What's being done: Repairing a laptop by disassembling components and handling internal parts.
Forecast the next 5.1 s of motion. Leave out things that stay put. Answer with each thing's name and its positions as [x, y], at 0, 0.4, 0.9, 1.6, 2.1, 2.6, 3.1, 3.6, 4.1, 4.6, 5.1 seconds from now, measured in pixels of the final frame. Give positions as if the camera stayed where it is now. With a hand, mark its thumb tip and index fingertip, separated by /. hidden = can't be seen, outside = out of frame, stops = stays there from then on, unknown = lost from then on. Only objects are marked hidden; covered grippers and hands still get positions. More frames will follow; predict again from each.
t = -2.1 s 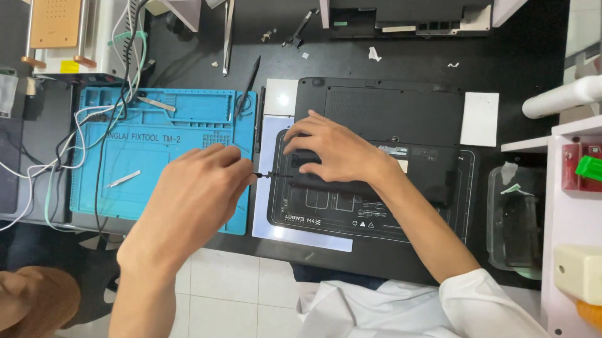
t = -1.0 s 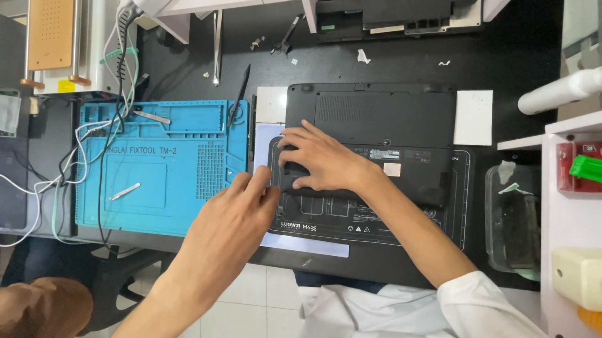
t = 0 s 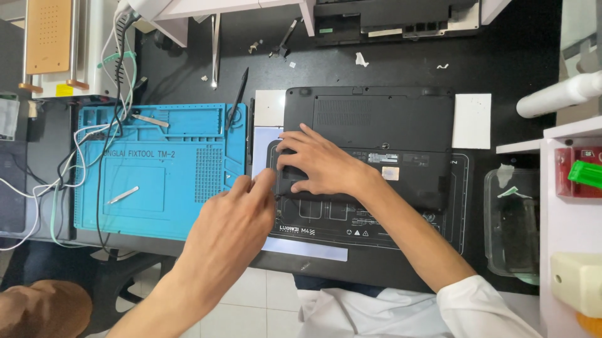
black-handled screwdriver: hidden hidden hidden hidden hidden hidden hidden hidden [274, 197] [237, 145] [271, 142]
left hand: [252, 217]/[251, 207] [244, 216]/[243, 214] [242, 214]/[240, 211] [247, 212]/[245, 213] [251, 213]/[250, 212] [243, 216]/[243, 211] [253, 219]/[250, 218] [250, 221]/[249, 215] [248, 217]/[252, 209] [232, 159]/[232, 164] [270, 159]/[262, 163]
right hand: [295, 193]/[285, 169] [295, 194]/[285, 171] [295, 194]/[285, 170] [295, 194]/[283, 170] [295, 195]/[284, 170] [294, 195]/[283, 171] [295, 196]/[283, 171] [295, 196]/[284, 170] [296, 196]/[284, 170] [323, 170]/[306, 141] [415, 119]/[421, 78]

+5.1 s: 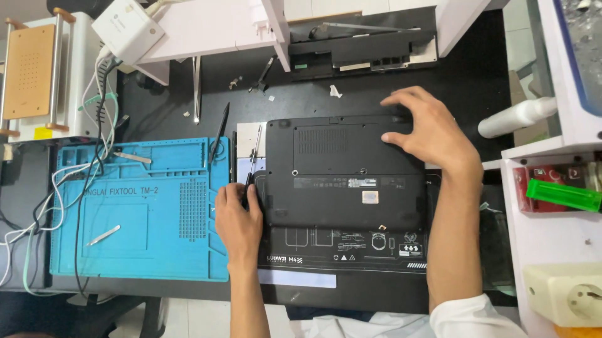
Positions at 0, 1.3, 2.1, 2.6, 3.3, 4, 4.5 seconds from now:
red Acer laptop with black underside: [344, 172] [355, 174] [352, 176] [350, 178] [350, 193] [356, 194] [357, 194]
black-handled screwdriver: [252, 169] [258, 183] stops
left hand: [251, 186]/[244, 190] [304, 189]/[267, 175] [291, 189]/[262, 174] [282, 189]/[261, 176] [265, 199]/[263, 189] [242, 189]/[241, 182] [241, 187]/[244, 177]
right hand: [384, 141]/[385, 104] [411, 138]/[442, 119] [433, 161]/[445, 132] [436, 171]/[448, 133] [442, 187]/[451, 160] stops

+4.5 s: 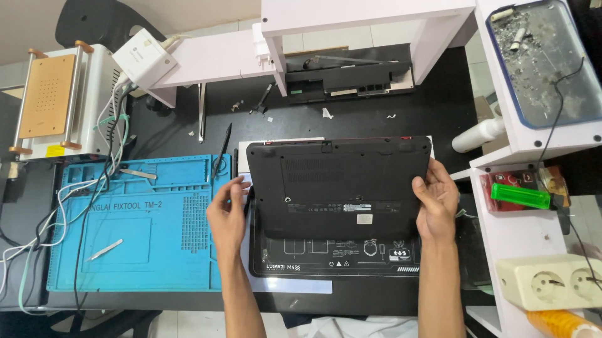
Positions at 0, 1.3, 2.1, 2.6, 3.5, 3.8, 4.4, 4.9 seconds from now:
red Acer laptop with black underside: [340, 189] [340, 192] [330, 190] [328, 204] [341, 213] [344, 211] [327, 200] [311, 208]
left hand: [238, 186]/[240, 178] [259, 225]/[252, 193] [259, 226]/[246, 192] [269, 228]/[246, 192] [299, 313]/[270, 212] [298, 302]/[272, 209] [252, 216]/[249, 201] [245, 213]/[252, 202]
right hand: [412, 179]/[418, 158] [431, 221]/[442, 149] [414, 179]/[420, 174] [394, 190]/[396, 159] [404, 183]/[394, 161] [406, 183]/[394, 162] [398, 211]/[403, 165] [364, 228]/[381, 162]

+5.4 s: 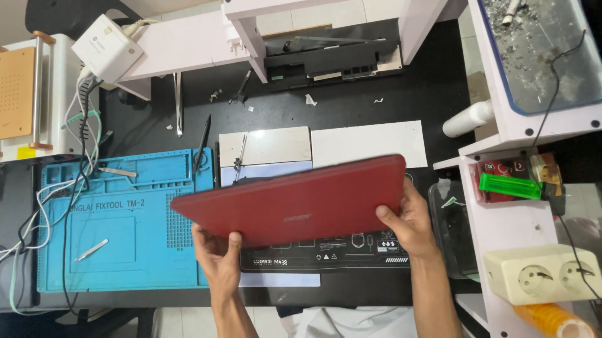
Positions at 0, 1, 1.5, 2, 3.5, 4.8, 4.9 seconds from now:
red Acer laptop with black underside: [294, 205] [347, 216] [334, 224] [332, 212] [331, 196] stops
left hand: [238, 231]/[219, 215] [271, 239]/[243, 227] [259, 242]/[246, 227] [268, 240]/[248, 221] [340, 204]/[334, 178] [358, 197]/[366, 170] [359, 196]/[366, 170]
right hand: [377, 210]/[378, 180] [436, 193]/[425, 180] [425, 213]/[414, 191] [382, 215]/[408, 191] [352, 204]/[354, 183] [382, 193]/[383, 172] [381, 194]/[384, 174]

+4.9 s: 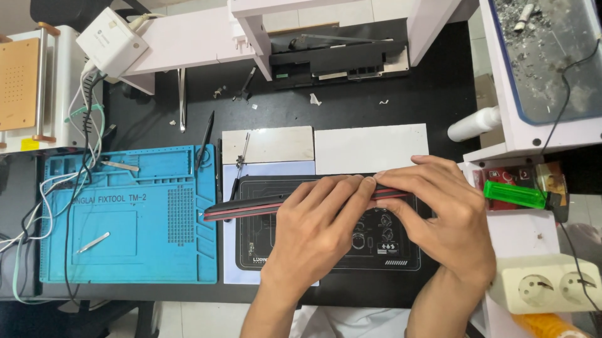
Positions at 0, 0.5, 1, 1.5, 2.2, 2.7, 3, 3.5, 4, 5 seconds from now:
red Acer laptop with black underside: [329, 196] [328, 196] [326, 200] [326, 199] [326, 196] [322, 189] [313, 182] [311, 228] [312, 234] [298, 259]
left hand: [361, 201]/[368, 175] [359, 204]/[370, 179] [365, 202]/[368, 188] [362, 203]/[368, 181] [366, 196]/[360, 178] [220, 200]/[224, 189] [217, 184]/[225, 175] [223, 215]/[237, 220] [220, 249]/[221, 226] [191, 217]/[210, 198]
right hand: [384, 198]/[387, 179] [383, 196]/[387, 178] [384, 200]/[388, 186] [380, 197]/[389, 183] [380, 192]/[385, 176] [422, 180]/[411, 164] [406, 159]/[397, 137] [375, 209]/[371, 181] [403, 230]/[395, 196] [373, 263]/[363, 233]

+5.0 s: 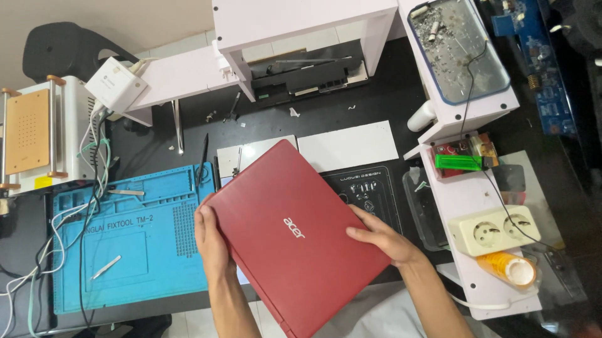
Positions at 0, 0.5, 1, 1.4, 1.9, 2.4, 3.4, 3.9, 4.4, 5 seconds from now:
red Acer laptop with black underside: [293, 235] [299, 219] [307, 208] [357, 200] outside outside outside outside outside outside
left hand: [203, 208]/[216, 195] [246, 223]/[238, 200] [174, 213]/[215, 189] [232, 193]/[242, 168] [447, 82]/[450, 47] outside outside outside outside outside
right hand: [352, 228]/[344, 210] [365, 208]/[350, 193] [398, 198]/[384, 174] [480, 225]/[464, 174] outside outside unknown

